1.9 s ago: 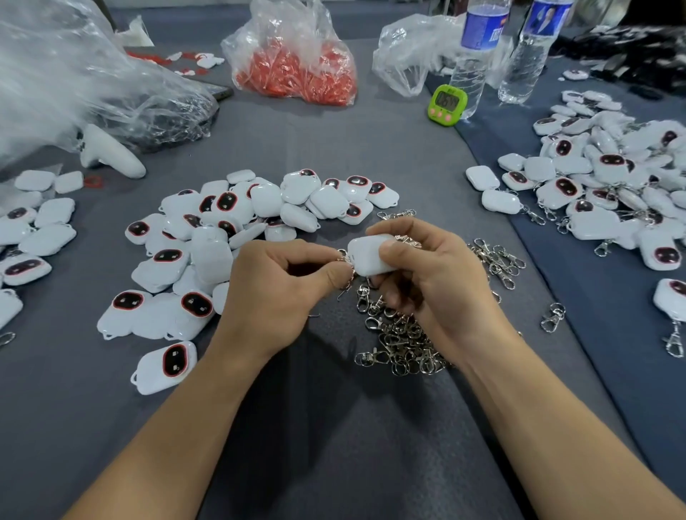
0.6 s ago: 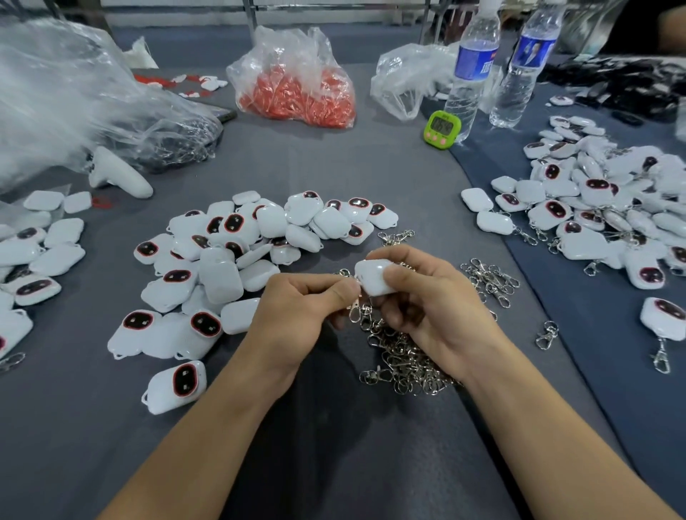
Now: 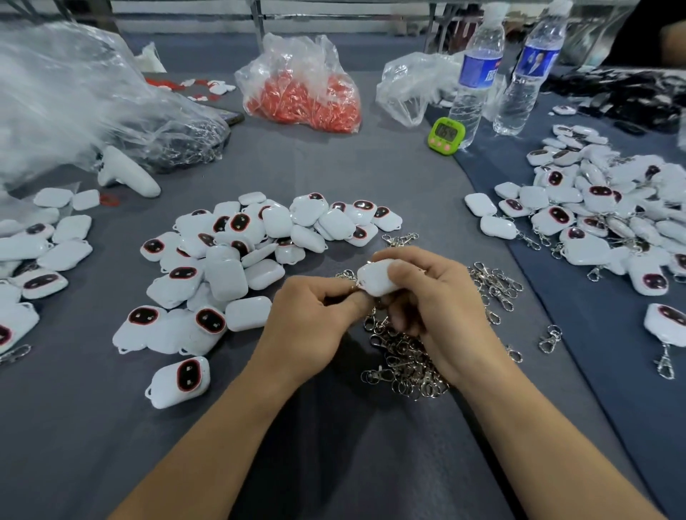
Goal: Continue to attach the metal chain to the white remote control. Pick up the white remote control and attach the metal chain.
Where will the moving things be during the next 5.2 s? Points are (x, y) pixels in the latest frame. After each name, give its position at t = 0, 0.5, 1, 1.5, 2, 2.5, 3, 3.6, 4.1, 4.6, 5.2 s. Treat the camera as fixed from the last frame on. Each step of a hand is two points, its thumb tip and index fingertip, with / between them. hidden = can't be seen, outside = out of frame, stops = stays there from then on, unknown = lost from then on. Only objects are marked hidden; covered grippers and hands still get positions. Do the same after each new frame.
white remote control: (378, 278) (376, 293) (607, 244) stops
white remote control: (248, 313) (248, 313) (248, 313) (277, 302) (306, 291) (336, 279) (377, 254) (405, 266) (418, 279) (423, 277) (424, 274)
metal chain clasp: hidden hidden hidden hidden hidden hidden hidden (325, 285) (365, 270) (366, 278) (371, 290)
pile of metal chain clasps: (407, 359) (407, 359) (407, 359) (408, 337) (385, 333) (376, 347) (393, 347) stops
left hand: (378, 291)/(374, 303) (352, 298)/(343, 324) (328, 294)/(324, 272) (261, 317)/(296, 289) (264, 311)/(297, 290) (336, 282)/(330, 247) (358, 271)/(353, 256) (355, 274)/(356, 254) (355, 269)/(357, 255) (354, 273)/(354, 274) (376, 286)/(379, 275)
right hand: (389, 270)/(370, 265) (384, 286)/(374, 279) (482, 230)/(460, 235) (369, 311)/(351, 289) (372, 287)/(372, 265) (368, 289)/(348, 265) (373, 274)/(377, 256) (393, 281)/(384, 267) (375, 282)/(377, 279) (380, 280)/(381, 286) (375, 275)/(377, 277)

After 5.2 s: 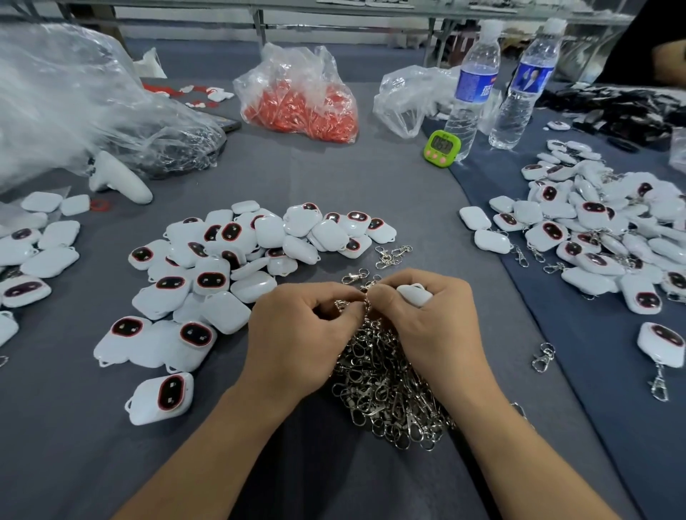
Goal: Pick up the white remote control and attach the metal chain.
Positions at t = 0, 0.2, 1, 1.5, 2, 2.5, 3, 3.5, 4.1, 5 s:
white remote control: (414, 294) (420, 291) (333, 333) (383, 305) (399, 297) (396, 303) (394, 298) (389, 301) (304, 371) (370, 301)
metal chain clasp: (362, 305) (366, 299) (288, 274) (344, 295) (350, 303) (353, 305) (355, 304) (349, 309) (344, 314) (337, 321)
pile of metal chain clasps: (381, 377) (381, 377) (373, 312) (388, 395) (388, 395) (388, 395) (388, 395) (388, 395) (402, 322) (399, 391)
left hand: (367, 301)/(370, 290) (376, 303)/(375, 287) (274, 251)/(283, 262) (341, 289)/(348, 292) (345, 296)/(349, 290) (350, 298)/(350, 284) (351, 310)/(358, 300) (350, 317)/(353, 310) (264, 268)/(260, 274) (340, 325)/(343, 306)
right hand: (366, 290)/(369, 292) (371, 288)/(373, 294) (313, 347)/(276, 331) (343, 304)/(343, 299) (356, 298)/(355, 300) (358, 298)/(355, 302) (356, 300)/(352, 301) (352, 308)/(349, 312) (319, 381)/(252, 367) (358, 301)/(371, 291)

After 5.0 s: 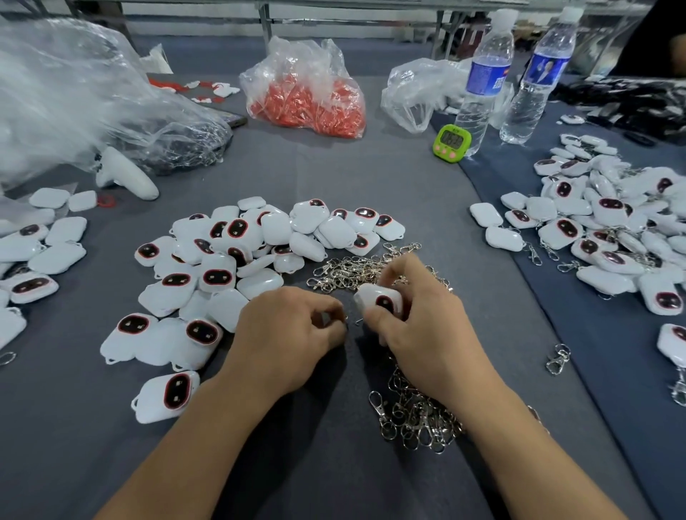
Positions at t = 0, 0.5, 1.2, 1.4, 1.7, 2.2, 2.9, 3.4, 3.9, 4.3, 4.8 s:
white remote control: (378, 300) (372, 306) (370, 313) (380, 304) (384, 302) (383, 299) (383, 297) (384, 296) (385, 303) (392, 291) (394, 291)
metal chain clasp: (345, 319) (348, 322) (346, 319) (354, 310) (362, 317) (362, 309) (359, 303) (357, 313) (366, 313) (372, 303) (378, 310)
left hand: (348, 325)/(351, 305) (349, 333)/(358, 302) (343, 320)/(337, 321) (351, 311)/(356, 286) (366, 313)/(360, 313) (363, 314)/(361, 307) (364, 311)/(365, 302) (354, 308)/(340, 327) (354, 327)/(345, 339) (374, 300)/(378, 323) (376, 301)/(373, 326)
right hand: (366, 299)/(380, 290) (365, 306)/(367, 292) (365, 307)/(374, 300) (378, 294)/(380, 292) (382, 292)/(381, 287) (381, 290)/(382, 285) (381, 288)/(382, 281) (373, 294)/(381, 287) (385, 287)/(382, 286) (395, 277)/(389, 271) (397, 275)/(387, 269)

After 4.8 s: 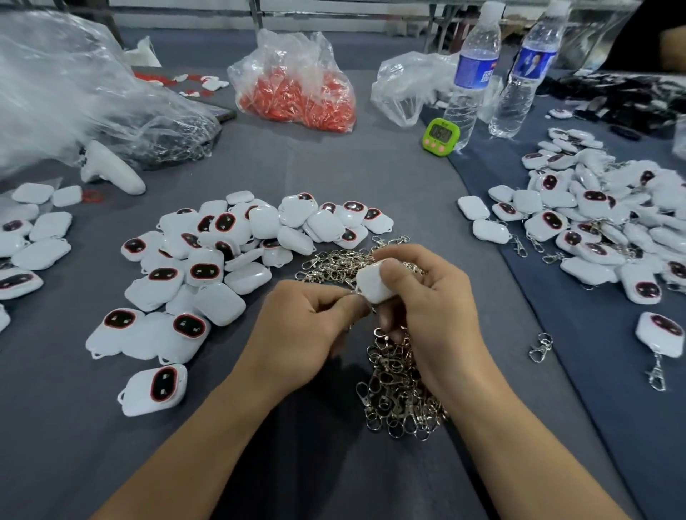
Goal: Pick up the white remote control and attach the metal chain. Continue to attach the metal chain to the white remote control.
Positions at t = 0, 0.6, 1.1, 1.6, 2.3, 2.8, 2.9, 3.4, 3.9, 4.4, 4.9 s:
white remote control: (377, 281) (371, 290) (523, 251) stops
metal chain clasp: (364, 301) hidden hidden (538, 273) stops
white remote control: (248, 278) (248, 278) hidden hidden (330, 276) (372, 272) (373, 272) (370, 286) (349, 311) (373, 296) (379, 297)
metal chain clasp: hidden hidden hidden hidden hidden (339, 310) (340, 310) (338, 283) (292, 275) (339, 304) (345, 306)
pile of metal chain clasps: (394, 377) (394, 377) (394, 377) (396, 349) (389, 363) (389, 363) (389, 363) (389, 363) (426, 318) (388, 386) (388, 386)
left hand: (362, 292)/(359, 317) (358, 306)/(354, 308) (285, 285)/(280, 254) (259, 276)/(255, 268) (326, 256)/(333, 242) (347, 313)/(344, 298) (345, 309)/(342, 303) (331, 279)/(335, 271) (292, 251)/(286, 240) (334, 293)/(347, 283) (342, 302)/(354, 290)
right hand: (383, 267)/(373, 261) (368, 281)/(361, 271) (437, 242)/(440, 229) (373, 305)/(357, 290) (347, 289)/(342, 257) (365, 283)/(366, 264) (366, 281)/(367, 264) (343, 303)/(357, 270) (328, 324)/(323, 310) (339, 300)/(348, 292) (349, 303)/(350, 288)

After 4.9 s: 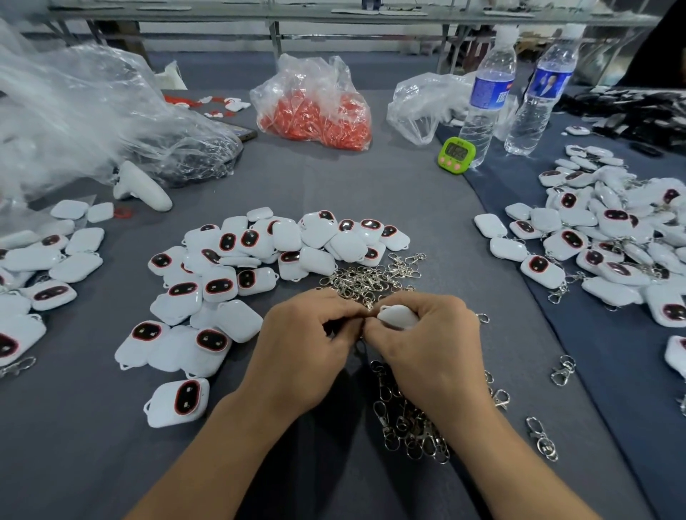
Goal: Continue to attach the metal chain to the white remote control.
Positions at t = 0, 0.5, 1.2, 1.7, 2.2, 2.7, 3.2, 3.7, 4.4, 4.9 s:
white remote control: (398, 316) (402, 313) (407, 313) (406, 316) (398, 322) (389, 308) (371, 321) (372, 322) (381, 312) (382, 317)
metal chain clasp: (363, 324) (366, 314) (368, 318) (365, 334) (357, 344) (354, 340) (352, 337) (353, 338) (359, 322) (361, 337)
left hand: (360, 319)/(372, 308) (356, 306)/(365, 301) (367, 318)/(369, 304) (362, 340)/(368, 332) (349, 348)/(356, 349) (347, 333)/(339, 331) (355, 347)/(356, 335) (351, 342)/(358, 331) (353, 326)/(360, 314) (363, 332)/(367, 327)
right hand: (367, 321)/(369, 306) (366, 314)/(372, 306) (371, 317)/(374, 319) (373, 335)/(367, 332) (364, 342)/(363, 343) (382, 318)/(377, 301) (372, 313)/(369, 307) (376, 312)/(371, 305) (386, 306)/(383, 299) (389, 308)/(383, 299)

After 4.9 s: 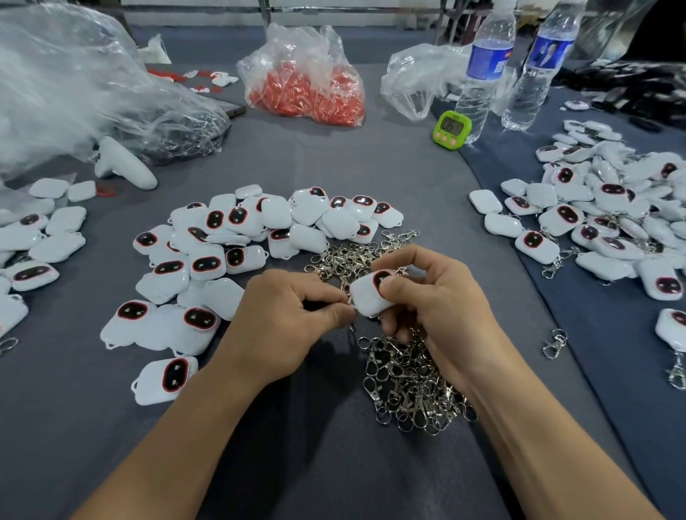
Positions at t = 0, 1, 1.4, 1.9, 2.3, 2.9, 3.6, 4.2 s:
white remote control: (373, 293) (373, 274) (379, 277) (382, 273) (368, 282) (368, 289) (580, 247) (580, 247)
metal chain clasp: (352, 313) (355, 291) (366, 304) (368, 307) (354, 304) hidden hidden hidden
pile of metal chain clasps: (407, 375) (407, 375) (407, 375) (407, 375) (407, 375) (407, 375) (397, 350) (401, 340)
left hand: (354, 309)/(357, 303) (353, 285)/(360, 279) (358, 289)/(356, 309) (364, 279)/(375, 288) (357, 308)/(347, 317) (358, 306)/(344, 313) (308, 270)/(313, 229) (292, 226)/(292, 266)
right hand: (379, 284)/(374, 274) (379, 272)/(370, 258) (384, 271)/(376, 260) (389, 270)/(378, 257) (375, 271)/(367, 258) (373, 278)/(363, 265) (366, 302)/(367, 258) (386, 266)/(382, 260)

